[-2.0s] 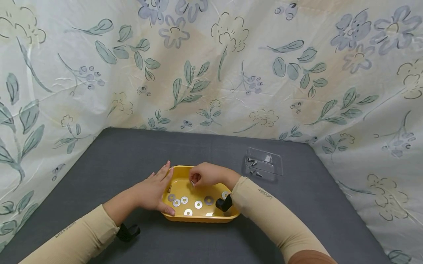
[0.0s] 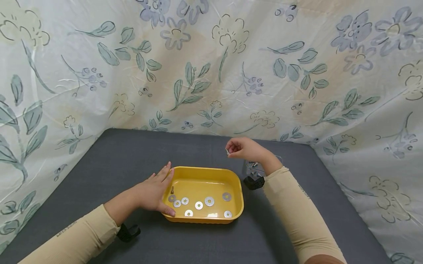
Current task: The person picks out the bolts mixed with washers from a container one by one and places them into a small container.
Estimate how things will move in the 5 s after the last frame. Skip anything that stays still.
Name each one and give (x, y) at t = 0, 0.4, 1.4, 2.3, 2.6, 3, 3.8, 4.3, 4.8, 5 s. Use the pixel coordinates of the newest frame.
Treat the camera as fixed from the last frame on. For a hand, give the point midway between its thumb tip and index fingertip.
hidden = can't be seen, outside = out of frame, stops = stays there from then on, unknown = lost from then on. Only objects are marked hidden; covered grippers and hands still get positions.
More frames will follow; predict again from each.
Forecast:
small silver bolt: (228, 153) (240, 149) (257, 151) (259, 155) (259, 157) (256, 166) stops
right hand: (229, 155) (241, 151) (258, 152) (262, 156) (262, 157) (261, 158) (251, 153) (228, 155) (207, 164) (201, 168)

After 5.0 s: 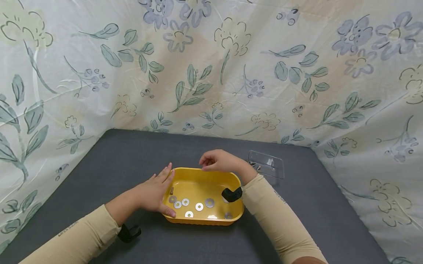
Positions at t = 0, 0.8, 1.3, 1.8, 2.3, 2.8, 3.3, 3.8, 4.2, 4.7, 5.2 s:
right hand: (202, 169) (181, 183) (175, 190) (172, 194) (170, 194) (169, 195) (169, 199) (169, 201) (169, 201) (172, 200) (180, 195)

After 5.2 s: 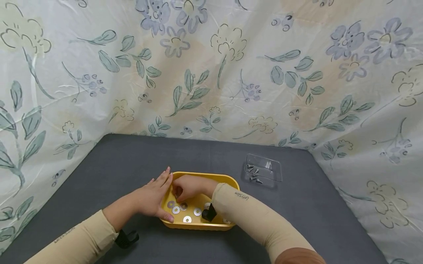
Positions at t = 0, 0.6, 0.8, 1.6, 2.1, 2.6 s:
small silver bolt: (177, 196) (194, 178) (204, 168) (241, 155) (254, 158) hidden
right hand: (178, 199) (196, 180) (206, 171) (243, 158) (256, 161) unknown

